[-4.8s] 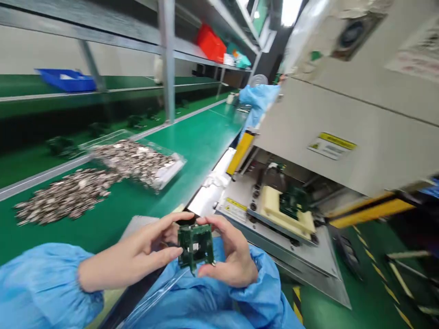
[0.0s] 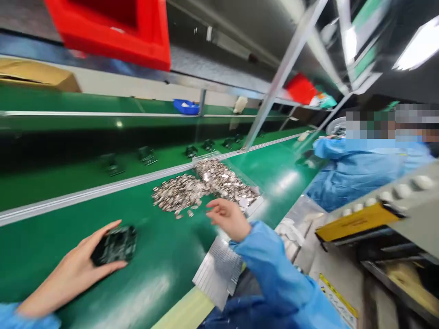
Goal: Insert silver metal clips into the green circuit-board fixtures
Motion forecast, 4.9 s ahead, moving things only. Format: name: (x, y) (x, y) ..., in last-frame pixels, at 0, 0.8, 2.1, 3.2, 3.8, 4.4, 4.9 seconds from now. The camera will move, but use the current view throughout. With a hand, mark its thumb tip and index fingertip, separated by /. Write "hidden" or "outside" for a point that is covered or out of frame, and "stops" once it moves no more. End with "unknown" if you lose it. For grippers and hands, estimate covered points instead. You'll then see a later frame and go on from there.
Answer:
green circuit-board fixture: hidden (194, 251) (199, 265) (212, 292) (232, 253) (232, 248) (235, 254)
right hand: (204, 217)/(201, 214) (224, 263)/(222, 263) (203, 263)/(203, 266) (222, 289)/(223, 291) (226, 294)/(219, 310) (238, 296)/(235, 298) (235, 256)/(234, 259)

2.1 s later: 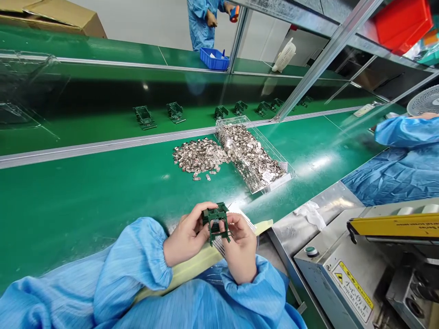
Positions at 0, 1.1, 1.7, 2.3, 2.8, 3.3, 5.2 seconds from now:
green circuit-board fixture: hidden hidden hidden hidden hidden outside (321, 286)
green circuit-board fixture: (217, 222) (228, 247) (250, 220) (251, 216) (254, 222) (260, 234) hidden
left hand: (214, 224)/(217, 209) (223, 249)/(228, 226) (246, 223)/(250, 206) (251, 220)/(252, 203) (247, 224)/(253, 208) (258, 240)/(264, 222) (314, 301)/(328, 274)
right hand: (221, 221)/(221, 224) (238, 248)/(237, 249) (238, 250)/(229, 259) (249, 255)/(246, 256) (254, 224)/(252, 226) (264, 255)/(284, 227) unknown

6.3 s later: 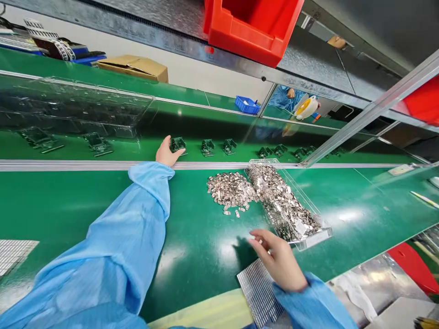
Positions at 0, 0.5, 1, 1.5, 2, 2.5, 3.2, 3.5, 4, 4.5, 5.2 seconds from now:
green circuit-board fixture: (178, 144) (188, 145) stops
green circuit-board fixture: (99, 144) (98, 141) (128, 157) (179, 223) (186, 225) (241, 270) (240, 278) (237, 279) (237, 283) (237, 290) (272, 297)
small silver metal clip: hidden hidden hidden hidden (245, 217) (255, 281) hidden hidden hidden hidden hidden
left hand: (184, 151)/(172, 137) (111, 142)/(88, 131) (136, 155)/(129, 154) (181, 237)/(176, 218) (187, 243)/(191, 207) (245, 285)/(242, 255) (235, 280)/(240, 260) (235, 275)/(236, 259) (235, 281)/(238, 263) (234, 287)/(240, 269) (276, 305)/(270, 276)
right hand: (252, 240)/(250, 238) (240, 217)/(238, 219) (241, 221)/(239, 221) (236, 213)/(235, 215) (247, 219)/(242, 220) (258, 281)/(263, 272) (244, 279)/(255, 274) (244, 282)/(249, 276) (241, 284)/(249, 279) (240, 291)/(254, 299) outside

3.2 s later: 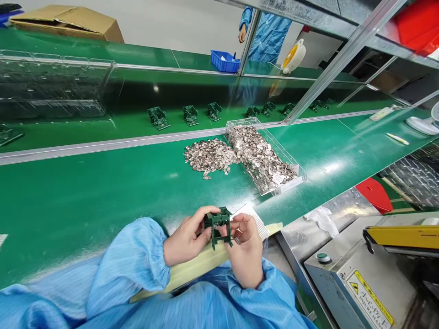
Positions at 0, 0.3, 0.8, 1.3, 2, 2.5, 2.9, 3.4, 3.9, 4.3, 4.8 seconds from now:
green circuit-board fixture: (219, 227) (215, 227) (216, 231) (215, 235) (246, 235) (276, 222) (274, 219) (268, 218) (275, 227) (276, 228) (278, 235)
left hand: (214, 229)/(219, 213) (212, 225)/(215, 213) (213, 229)/(216, 216) (212, 233)/(217, 220) (248, 240)/(246, 220) (268, 224)/(274, 209) (267, 221)/(272, 205) (266, 222)/(267, 204) (263, 227)/(272, 211) (262, 228)/(276, 216) (274, 240)/(281, 223)
right hand: (221, 226)/(232, 221) (221, 228)/(227, 223) (218, 231)/(227, 226) (216, 236)/(231, 239) (263, 266)/(252, 264) (253, 249)/(242, 260) (239, 253)/(237, 263) (285, 251)/(281, 244) (276, 228)/(273, 228) (276, 229)/(272, 226) (287, 258)/(307, 231)

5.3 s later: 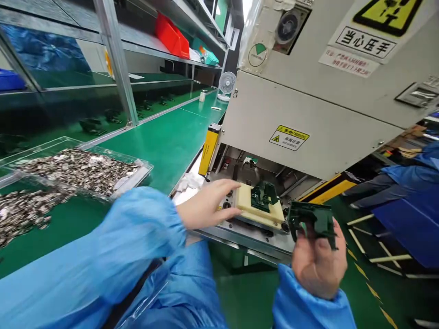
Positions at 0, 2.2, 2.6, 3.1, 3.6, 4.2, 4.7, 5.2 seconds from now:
green circuit-board fixture: (264, 196) outside outside stops
small silver metal clip: hidden hidden outside outside outside (6, 304) hidden hidden
right hand: (315, 237)/(324, 218) (64, 238)/(69, 233) outside/(0, 255) outside/(5, 266) unknown

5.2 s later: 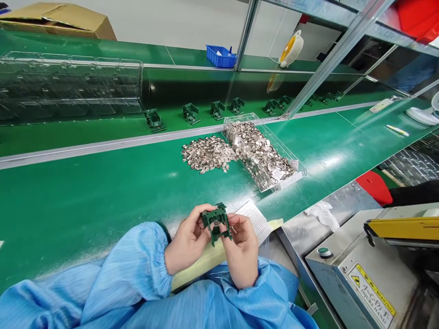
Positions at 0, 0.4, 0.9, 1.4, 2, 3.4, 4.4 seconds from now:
green circuit-board fixture: (217, 224) (216, 225) (216, 228) (215, 229) (215, 237) (275, 219) (277, 225)
left hand: (215, 226)/(215, 211) (214, 229)/(213, 212) (213, 231)/(214, 214) (214, 231)/(213, 216) (215, 236)/(215, 222) (270, 224)/(273, 207) (270, 228)/(275, 214)
right hand: (223, 225)/(229, 223) (220, 228)/(221, 227) (222, 230)/(220, 229) (220, 229)/(223, 230) (221, 238)/(227, 241) (244, 247)/(241, 258) (277, 226)/(275, 229)

